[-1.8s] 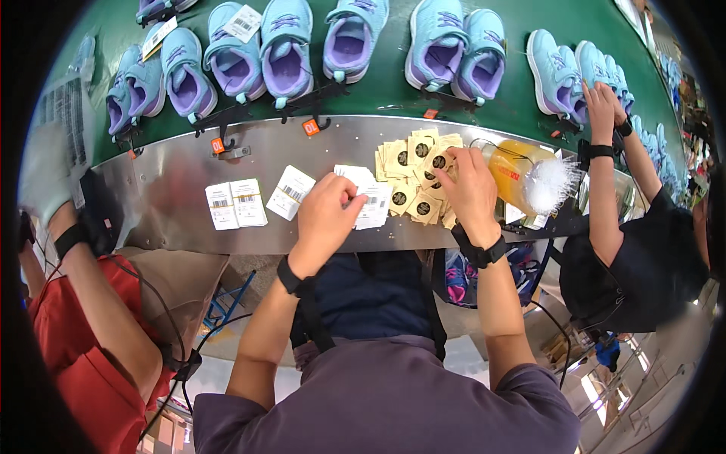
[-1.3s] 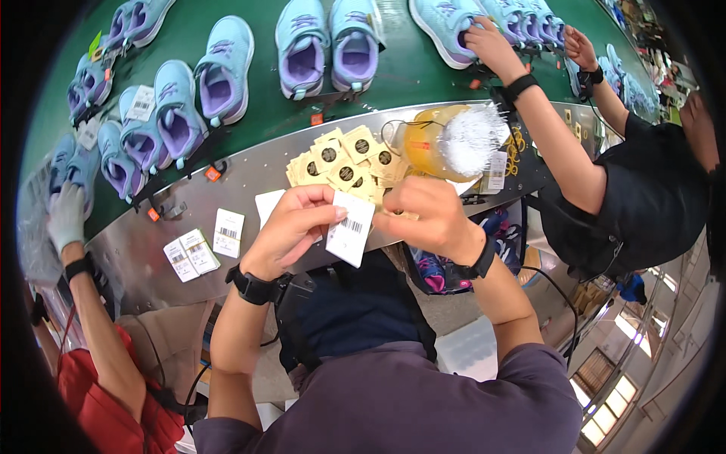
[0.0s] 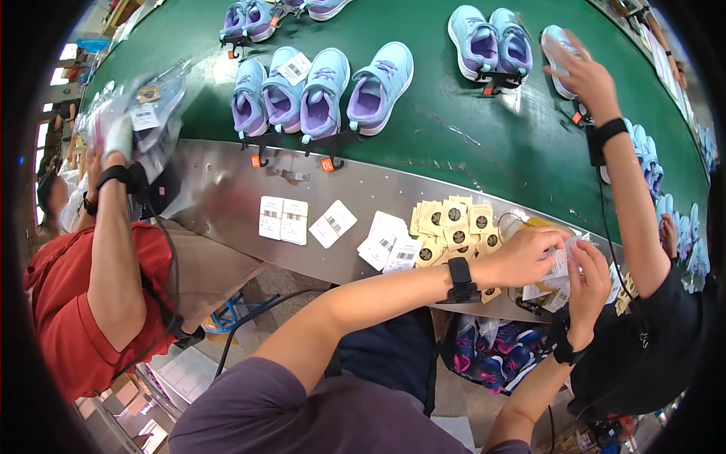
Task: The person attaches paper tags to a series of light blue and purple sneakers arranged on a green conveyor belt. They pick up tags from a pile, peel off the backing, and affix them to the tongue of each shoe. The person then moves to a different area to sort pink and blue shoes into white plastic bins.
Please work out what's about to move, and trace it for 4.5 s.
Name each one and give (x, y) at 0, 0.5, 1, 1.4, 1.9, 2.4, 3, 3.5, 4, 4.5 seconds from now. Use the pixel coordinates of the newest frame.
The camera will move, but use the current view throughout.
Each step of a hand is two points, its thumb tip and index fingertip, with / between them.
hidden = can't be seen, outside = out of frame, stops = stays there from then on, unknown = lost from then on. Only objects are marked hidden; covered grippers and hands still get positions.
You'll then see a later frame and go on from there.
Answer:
white barcode tag with green back: (554, 261) (559, 264) (548, 264) (549, 261) (515, 226) (479, 184) (412, 136) (371, 112) (353, 94) (341, 75)
left hand: (551, 257)/(556, 250) (552, 256)/(560, 246) (547, 254)/(552, 248) (548, 257)/(553, 252) (514, 219)/(515, 198) (474, 178)/(472, 165) (400, 133)/(403, 126) (335, 70)/(341, 69) (337, 62)/(340, 58) (314, 50)/(324, 48)
right hand: (573, 260)/(577, 247) (580, 257)/(581, 252) (586, 251)/(587, 243) (615, 269)/(617, 263) (539, 231)/(545, 218) (500, 183)/(503, 178) (424, 117)/(423, 114) (367, 73)/(363, 70) (355, 67)/(356, 68) (349, 49)/(343, 49)

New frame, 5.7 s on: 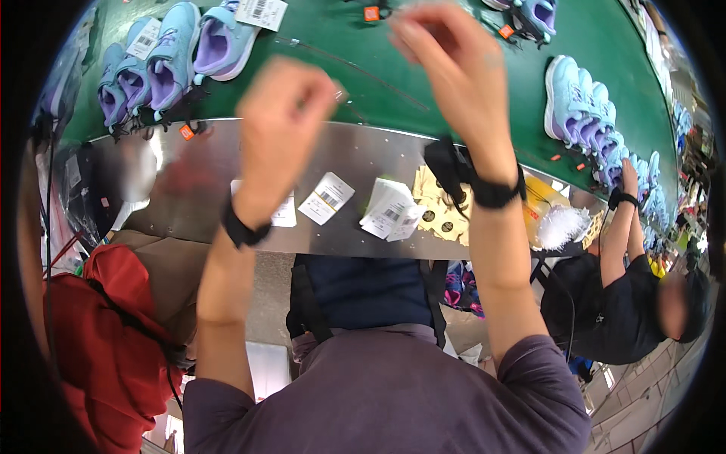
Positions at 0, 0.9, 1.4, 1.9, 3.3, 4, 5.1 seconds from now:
white barcode tag with green back: hidden (392, 212) (477, 252) (552, 219) (599, 173) (555, 97) (556, 80)
tan tag with black round logo: hidden (472, 226) (504, 235) hidden hidden hidden hidden
pair of light blue and purple sneakers: (569, 100) (569, 100) (569, 100) (569, 100) (576, 99) (527, 94) (527, 94)
left hand: (333, 92)/(322, 80) (400, 207)/(397, 200) (481, 236)/(484, 229) (564, 232)/(568, 225) (596, 160)/(587, 149) (556, 79)/(552, 77) (572, 77)/(562, 61)
right hand: (406, 27)/(402, 21) (479, 231)/(480, 223) (499, 264)/(505, 259) (592, 209)/(588, 202) (617, 153)/(616, 145) (566, 90)/(560, 89) (581, 78)/(572, 68)

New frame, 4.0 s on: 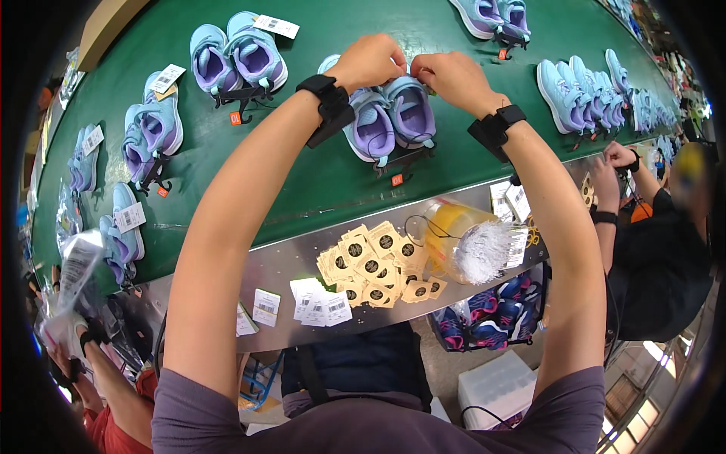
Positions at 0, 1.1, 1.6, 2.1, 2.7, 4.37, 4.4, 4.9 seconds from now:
white barcode tag with green back: (429, 86) (398, 74) hidden hidden hidden (349, 100) stops
white barcode tag with green back: hidden hidden hidden hidden (328, 289) (488, 253) (489, 254) (503, 250)
left hand: (400, 72)/(398, 72) (396, 60)/(388, 46) (381, 68)/(380, 49) (338, 251)/(315, 256) (320, 290)/(311, 289) (490, 249)/(495, 227) (489, 249)/(493, 226) (505, 243)/(500, 225)
right hand: (424, 72)/(422, 75) (406, 50)/(399, 44) (393, 52)/(394, 53) (474, 265)/(474, 254) (395, 280)/(403, 278) (586, 263)/(589, 257) (586, 258)/(588, 251) (522, 246)/(528, 246)

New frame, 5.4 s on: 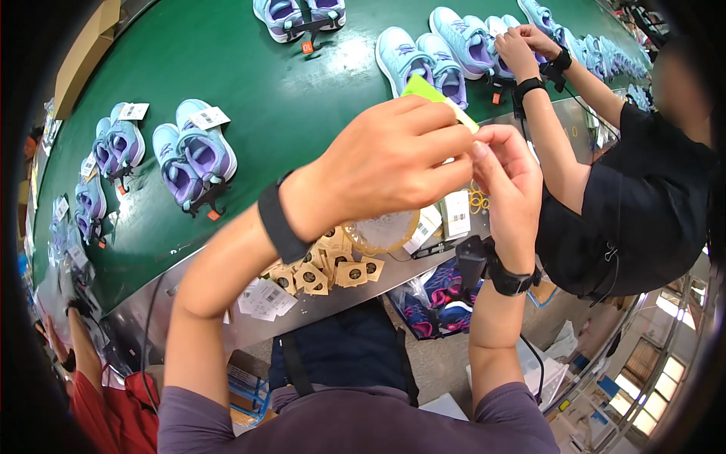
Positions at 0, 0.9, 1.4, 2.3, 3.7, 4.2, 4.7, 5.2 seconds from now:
white barcode tag with green back: (431, 95) (407, 89) (379, 114) (362, 98) (342, 112) (324, 119) stops
tan tag with black round logo: (463, 118) (405, 102) hidden hidden hidden (282, 121) stops
pair of light blue and purple sneakers: (420, 68) (345, 89) (259, 134) stops
left hand: (435, 168)/(454, 156) (351, 122)/(354, 105) (357, 90)/(363, 88) (345, 78)/(350, 72) (329, 93)/(332, 75) (393, 174)/(400, 129) (396, 186)/(400, 150) (282, 274)/(267, 280)
right hand: (475, 144)/(468, 139) (408, 93)/(399, 88) (376, 96)/(373, 95) (366, 74)/(363, 67) (332, 90)/(333, 84) (453, 167)/(440, 162) (531, 211)/(529, 198) (327, 262)/(339, 249)

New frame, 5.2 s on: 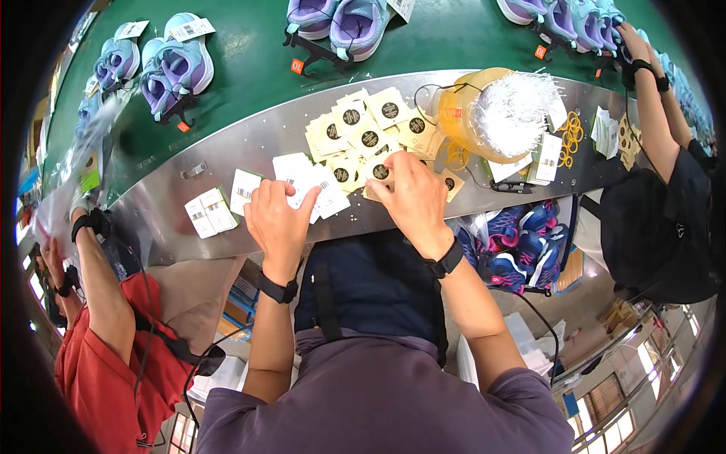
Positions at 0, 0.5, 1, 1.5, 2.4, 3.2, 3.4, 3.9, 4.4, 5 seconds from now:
white barcode tag with green back: (304, 184) (301, 182) (409, 189) (409, 183) (481, 111) (577, 207) (566, 192) (539, 96) (506, 33) (501, 2)
tan tag with black round logo: (381, 171) (407, 165) (417, 160) (445, 156) (514, 147) (574, 217) (577, 207) (555, 63) (528, 31) outside
pair of light blue and purple sneakers: (535, 12) (535, 12) (535, 12) (535, 12) (535, 12) (566, 4) (560, 5) outside outside outside
left hand: (311, 190)/(291, 196) (289, 178)/(286, 176) (393, 173)/(394, 161) (401, 175)/(400, 160) (494, 183)/(523, 169) (574, 51)/(580, 37) (579, 52)/(572, 40) (498, 10)/(498, 1) outside/(493, 2) outside
right hand: (375, 182)/(394, 169) (410, 167)/(412, 167) (430, 173)/(411, 164) (432, 178)/(436, 171) (523, 175)/(532, 160) (577, 216)/(580, 209) (588, 201)/(588, 194) (559, 49)/(551, 45) (507, 9)/(503, 7) outside

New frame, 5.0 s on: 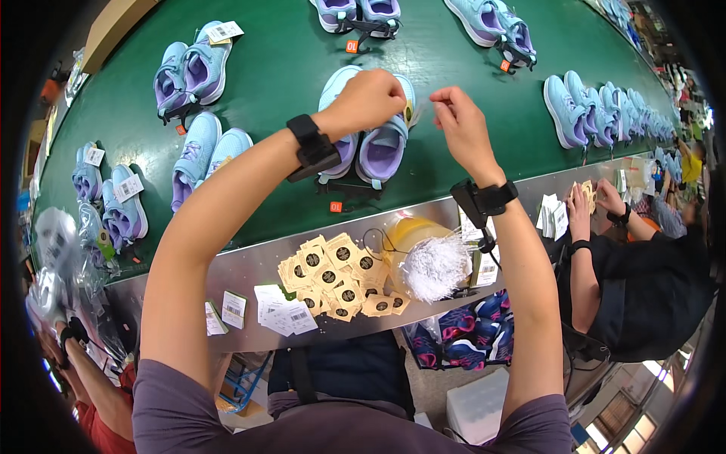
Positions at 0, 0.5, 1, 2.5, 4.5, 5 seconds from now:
white barcode tag with green back: (413, 113) (402, 117) (397, 123) outside stops
tan tag with black round logo: (407, 111) hidden hidden hidden outside outside
white barcode tag with green back: hidden hidden hidden (274, 299) (554, 276) (560, 215)
left hand: (399, 103)/(399, 104) (402, 101)/(407, 90) (400, 113)/(398, 84) (268, 301)/(268, 305) (565, 267)/(566, 245) (571, 207)/(570, 196)
right hand: (434, 102)/(433, 99) (420, 103)/(416, 92) (410, 109)/(407, 99) (373, 293)/(379, 282) (569, 274)/(588, 259) (572, 210)/(582, 199)

